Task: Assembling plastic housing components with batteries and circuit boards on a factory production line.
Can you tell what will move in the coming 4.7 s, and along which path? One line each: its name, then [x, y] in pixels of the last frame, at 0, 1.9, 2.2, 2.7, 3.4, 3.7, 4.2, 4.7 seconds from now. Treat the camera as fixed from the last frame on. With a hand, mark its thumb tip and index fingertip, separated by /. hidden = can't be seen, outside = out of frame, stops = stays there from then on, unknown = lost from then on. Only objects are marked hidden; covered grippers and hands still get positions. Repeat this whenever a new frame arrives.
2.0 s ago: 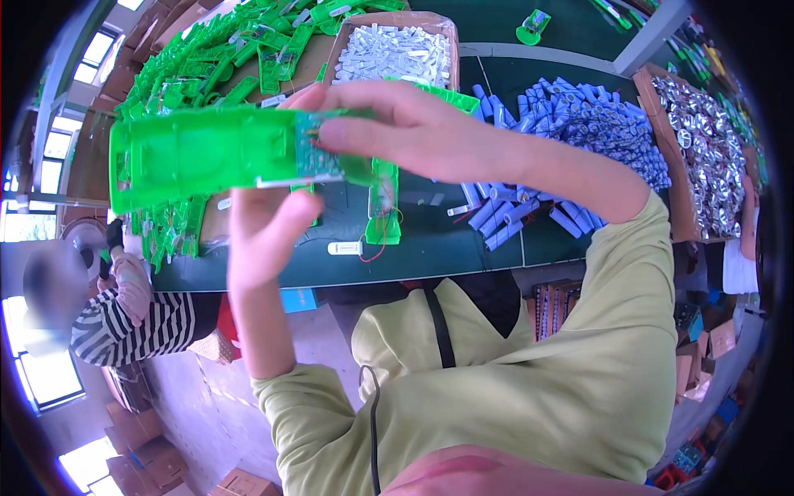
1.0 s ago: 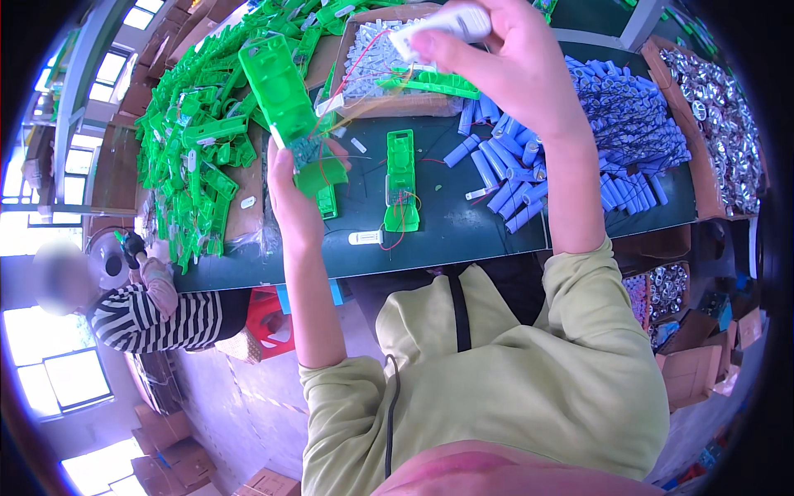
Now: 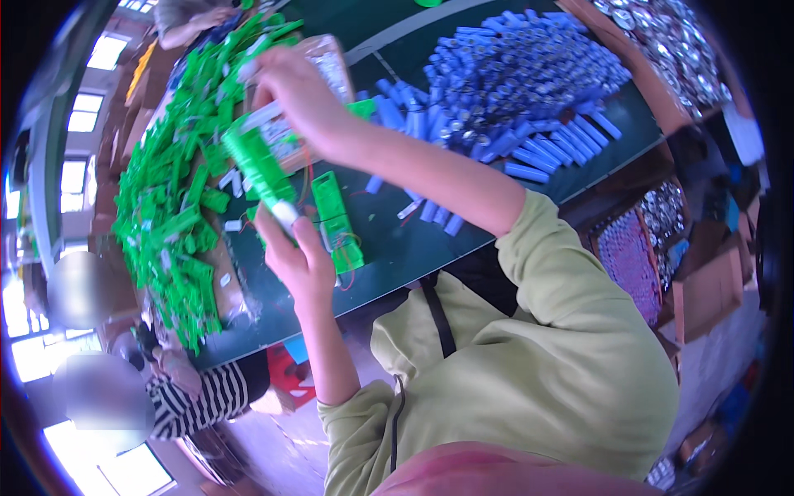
green plastic housing with wired circuit board: [264, 174] [225, 187] [212, 172] [232, 163] [236, 163] [232, 153] [269, 120] [284, 99]
left hand: [296, 213]/[273, 195] [235, 218]/[216, 187] [221, 191]/[208, 173] [220, 192]/[242, 156] [227, 181]/[229, 150] [228, 172]/[225, 148] [270, 129]/[272, 111] [282, 119]/[284, 99]
right hand: [257, 77]/[248, 78] [240, 183]/[248, 172] [242, 198]/[249, 189] [231, 137]/[227, 138] [236, 128]/[242, 123] [255, 169]/[267, 160] [349, 79]/[361, 72] [513, 12]/[507, 0]

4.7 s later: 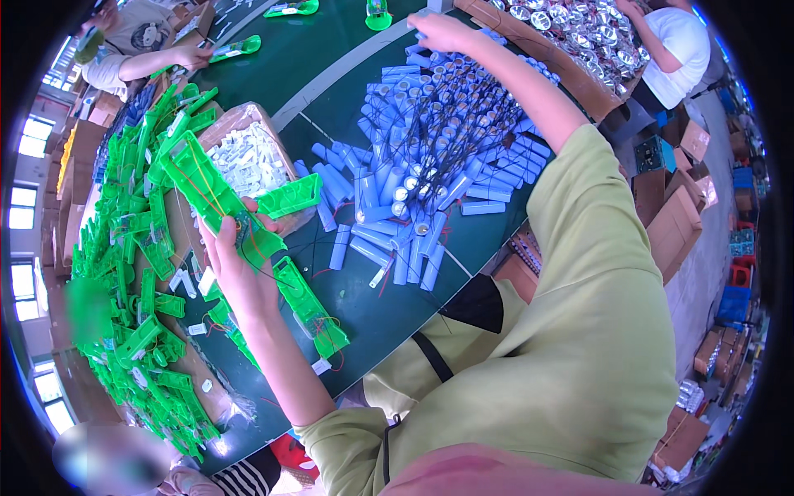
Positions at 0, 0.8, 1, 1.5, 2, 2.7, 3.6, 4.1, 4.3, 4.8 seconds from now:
green plastic housing with wired circuit board: [217, 198] [235, 182] [229, 188] [142, 270] [102, 385] [103, 337] [134, 281] [136, 272] [144, 248] [164, 238]
blue cylindrical battery: hidden [218, 180] [214, 181] [112, 260] [78, 383] [75, 330] [102, 273] [107, 265] [126, 241] [144, 225]
small white plastic clip: hidden hidden hidden hidden hidden [149, 217] [147, 297] [111, 233] [83, 207] [110, 180]
left hand: [222, 223]/[216, 197] [253, 211]/[222, 172] [246, 215]/[221, 176] [139, 265]/[145, 243] [97, 385]/[95, 352] [102, 341]/[101, 313] [138, 315]/[130, 266] [136, 300]/[133, 254] [158, 281]/[129, 243] [171, 272]/[148, 228]
right hand: [421, 40]/[414, 28] [213, 162]/[201, 140] [212, 158]/[200, 137] [171, 159]/[162, 144] [200, 180]/[188, 184] [147, 205]/[146, 206] [167, 270]/[119, 296] [113, 220]/[111, 212] [86, 182]/[96, 177] [113, 174]/[110, 156]

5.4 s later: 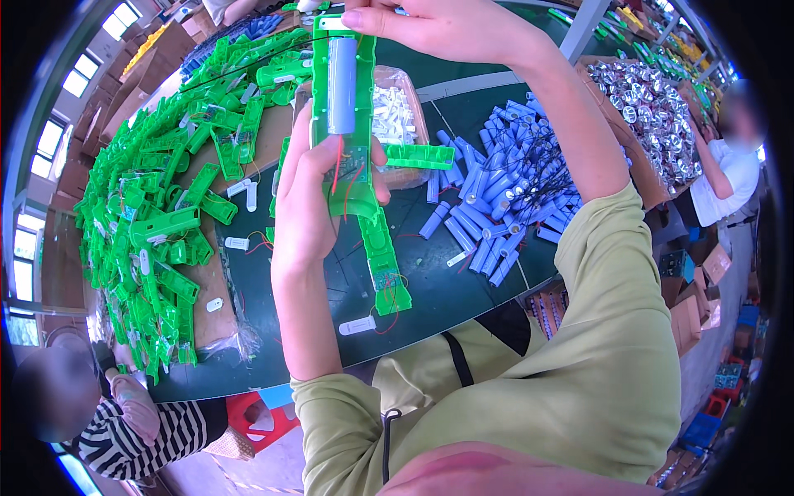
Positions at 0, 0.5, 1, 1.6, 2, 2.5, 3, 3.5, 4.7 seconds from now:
green plastic housing with wired circuit board: [344, 114] [341, 123] [355, 94] [499, 64] stops
blue cylindrical battery: [341, 86] [347, 84] [349, 64] [465, 49] [465, 49] [465, 49] [465, 49] hidden hidden
green plastic housing with wired circuit board: hidden hidden [157, 233] [154, 198] [106, 167] [156, 168] [165, 155] [212, 132] [335, 123]
left hand: [333, 137]/[349, 97] [340, 130]/[350, 100] [323, 119]/[309, 100] [155, 221]/[141, 197] [111, 179]/[127, 145] [134, 208]/[171, 120] [153, 159]/[189, 115] [218, 125]/[255, 97] [293, 111]/[344, 110]
right hand: [349, 23]/[327, 7] [371, 41]/[356, 21] [356, 52]/[346, 39] [481, 34]/[488, 28] [376, 41]/[362, 29] [351, 266]/[326, 273] [346, 158]/[323, 134] [390, 49]/[346, 35] [407, 6]/[350, 39]

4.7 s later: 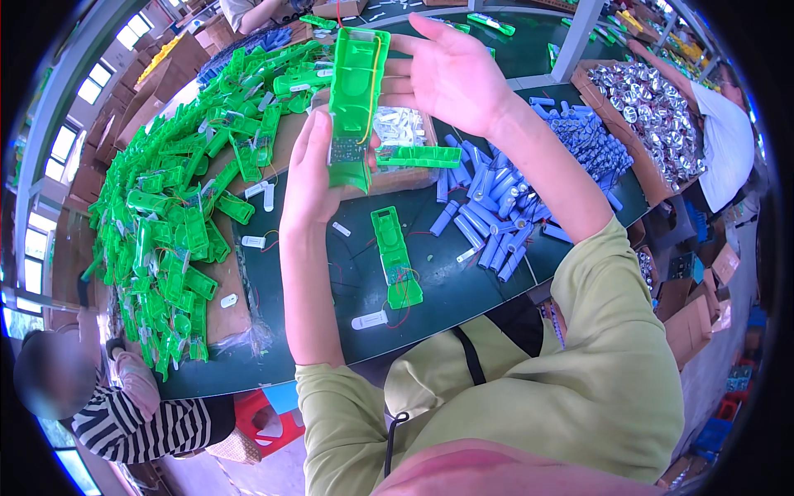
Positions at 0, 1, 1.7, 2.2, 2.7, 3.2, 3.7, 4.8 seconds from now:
green plastic housing with wired circuit board: [355, 107] [328, 97] [327, 92] [323, 100] [319, 110] [307, 105] [319, 102] [311, 93]
left hand: [313, 109]/[359, 110] [335, 117]/[319, 87] [329, 116]/[312, 92] [310, 112]/[309, 95] [301, 117]/[316, 100] [308, 114]/[301, 99] [326, 118]/[318, 99] [298, 122]/[293, 95]
right hand: [412, 16]/[364, 46] outside [361, 60]/[358, 73] [332, 98]/[339, 102] [340, 128]/[353, 126] [334, 139]/[341, 136] [339, 144]/[348, 142] [517, 95]/[515, 89]

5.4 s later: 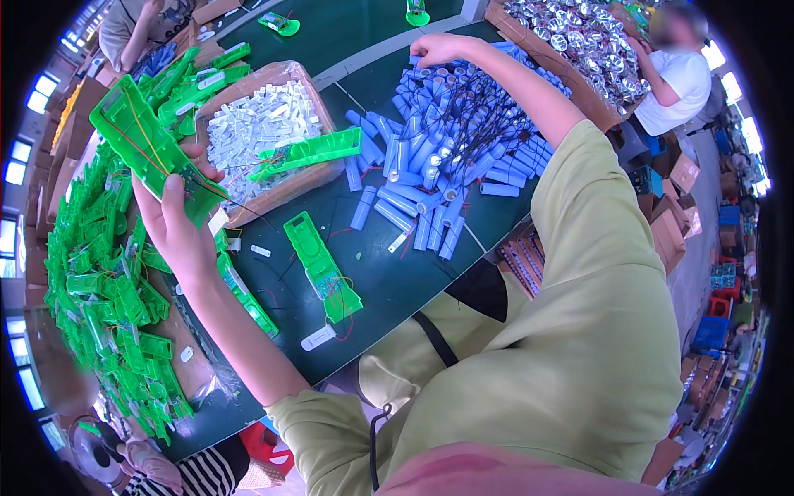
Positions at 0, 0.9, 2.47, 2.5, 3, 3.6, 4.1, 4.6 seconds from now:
green plastic housing with wired circuit board: [155, 149] [268, 124] [95, 259] [98, 256] [192, 164] [245, 152] [241, 152] [338, 18]
blue cylindrical battery: [416, 61] [273, 112] [60, 288] [62, 291] [139, 177] [205, 142] [199, 143] [319, 10]
small white plastic clip: hidden hidden [209, 117] [211, 118] [215, 74] [224, 71] [214, 80] hidden
left hand: [174, 176]/[165, 143] [296, 150]/[277, 109] [104, 232]/[110, 213] [108, 228]/[115, 209] [203, 171]/[204, 141] [247, 167]/[249, 133] [247, 163]/[249, 135] [160, 188]/[150, 193]
right hand: [417, 68]/[413, 58] [283, 77]/[273, 61] [221, 123]/[218, 119] [220, 123]/[217, 118] [219, 67]/[229, 67] [218, 71]/[220, 64] [250, 114]/[227, 89] outside

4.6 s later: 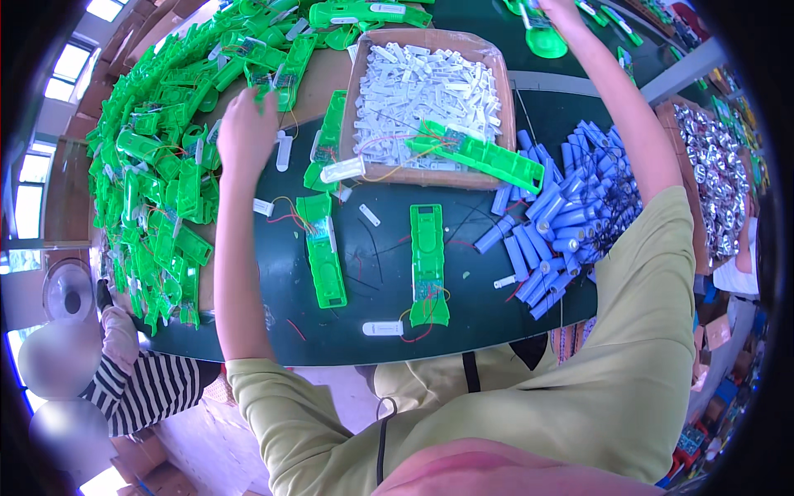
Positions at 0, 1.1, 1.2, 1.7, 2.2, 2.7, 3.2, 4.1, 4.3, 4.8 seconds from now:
green plastic housing with wired circuit board: [541, 27] [635, 105] stops
blue cylindrical battery: [536, 12] [602, 70] [602, 70] [602, 70] hidden hidden hidden hidden hidden hidden
green plastic housing with wired circuit board: hidden [221, 151] [209, 162] [134, 153] [196, 130] [353, 72] [467, 157] [448, 162] [445, 130] [393, 105]
left hand: [285, 90]/[267, 87] [137, 188]/[177, 126] [204, 202]/[186, 130] [155, 204]/[123, 112] [163, 150]/[182, 85] [308, 129]/[354, 61] [434, 158]/[461, 145] [380, 121]/[489, 160] [377, 108]/[461, 116] [335, 92]/[379, 53]
right hand: outside [301, 179]/[262, 110] [295, 206]/[253, 125] [380, 315]/[334, 263] [610, 301]/[524, 80] [510, 31]/[447, 9] outside [510, 105]/[522, 27] [578, 120]/[526, 42] [437, 178]/[462, 139]

